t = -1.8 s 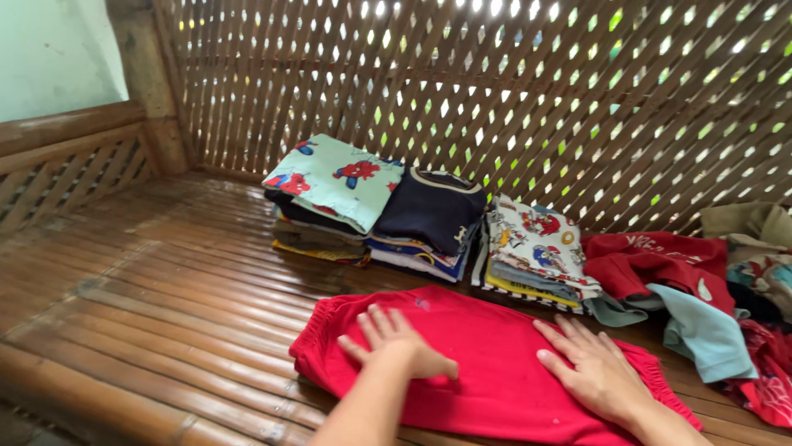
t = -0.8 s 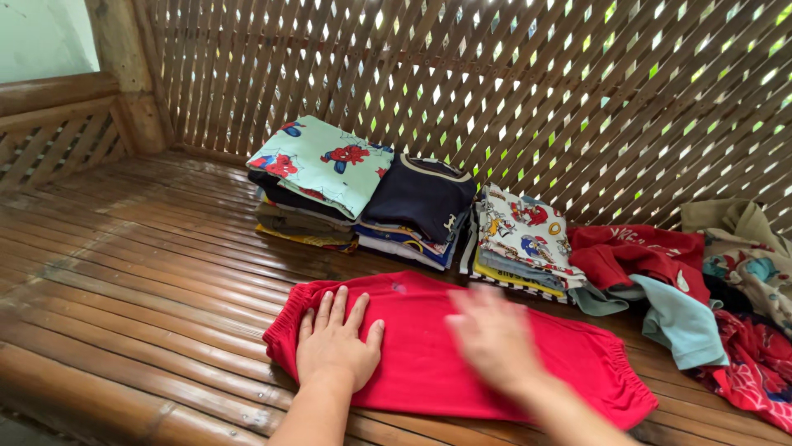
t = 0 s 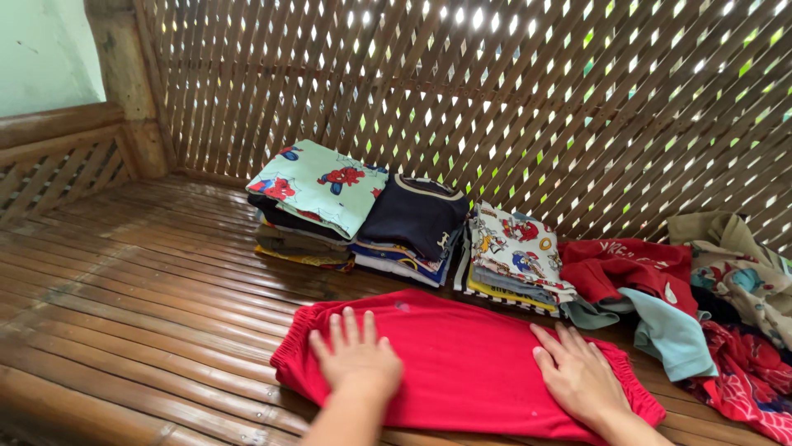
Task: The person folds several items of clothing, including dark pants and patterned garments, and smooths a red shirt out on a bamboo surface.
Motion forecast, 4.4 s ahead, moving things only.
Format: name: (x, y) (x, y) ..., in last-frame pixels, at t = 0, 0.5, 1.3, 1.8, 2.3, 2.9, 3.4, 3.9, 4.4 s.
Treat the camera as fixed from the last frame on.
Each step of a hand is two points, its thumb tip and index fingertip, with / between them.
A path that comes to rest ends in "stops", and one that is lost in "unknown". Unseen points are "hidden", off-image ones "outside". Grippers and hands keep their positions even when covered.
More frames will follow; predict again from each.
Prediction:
left hand: (389, 340)/(372, 311) (434, 360)/(421, 327) (388, 349)/(370, 316) (513, 371)/(498, 338) (389, 338)/(377, 307) (392, 340)/(381, 308) (499, 378)/(487, 341) (387, 339)/(377, 307) (386, 339)/(376, 307)
right hand: (539, 353)/(538, 325) (536, 354)/(535, 326) (510, 362)/(509, 331) (529, 361)/(535, 331) (473, 334)/(480, 305) (503, 356)/(494, 326) (521, 357)/(520, 325) (512, 349)/(509, 316) (389, 346)/(388, 319)

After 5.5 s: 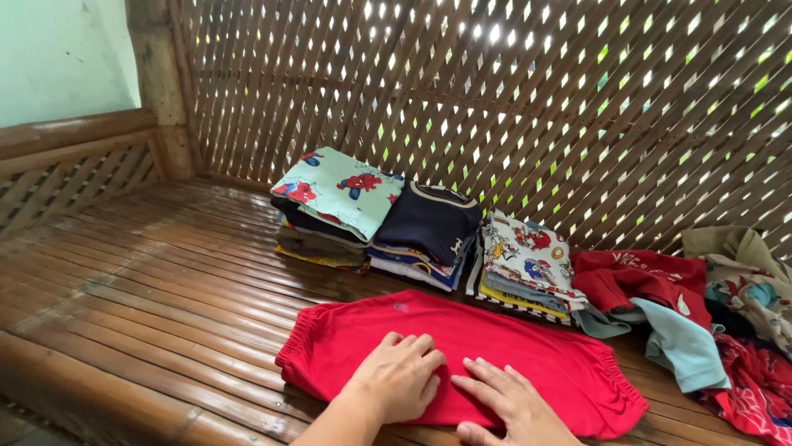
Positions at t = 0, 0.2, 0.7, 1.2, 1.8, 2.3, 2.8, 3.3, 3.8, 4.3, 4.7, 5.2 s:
plain red pants with elastic cuffs: (458, 364) (458, 364) (459, 357) (470, 315) (489, 379) stops
left hand: (437, 382)/(437, 365) (451, 423)/(445, 375) (413, 388)/(425, 368) (324, 288)/(328, 279) (391, 309)/(379, 284) (474, 366)/(436, 320) (471, 365)/(424, 310) (452, 362)/(425, 311) (481, 345)/(439, 308) (451, 346)/(439, 318) (405, 333)/(384, 306) (401, 330)/(379, 304)
right hand: (462, 432)/(454, 375) (467, 430)/(459, 375) (496, 398)/(478, 368) (621, 334)/(600, 314) (567, 331)/(560, 315) (481, 360)/(483, 325) (544, 363)/(559, 325) (446, 361)/(446, 333) (557, 358)/(555, 331) (554, 360)/(551, 332) (508, 323)/(500, 316) (462, 277)/(443, 288)

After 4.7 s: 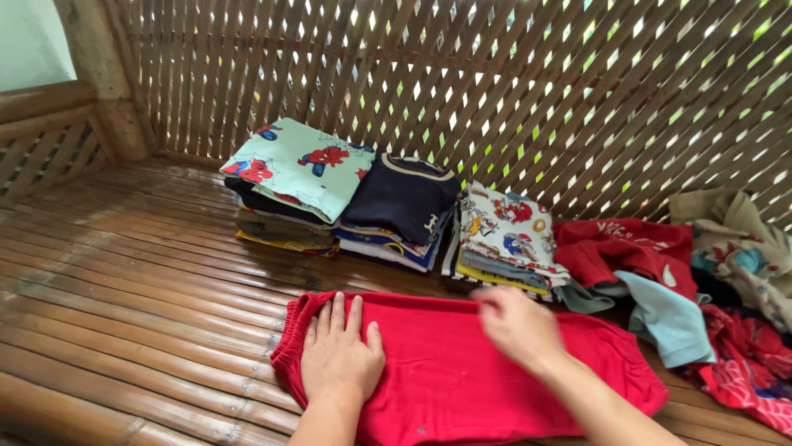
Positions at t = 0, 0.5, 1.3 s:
right hand: (486, 309)/(479, 300) (439, 258)/(419, 271) (403, 284)/(402, 286)

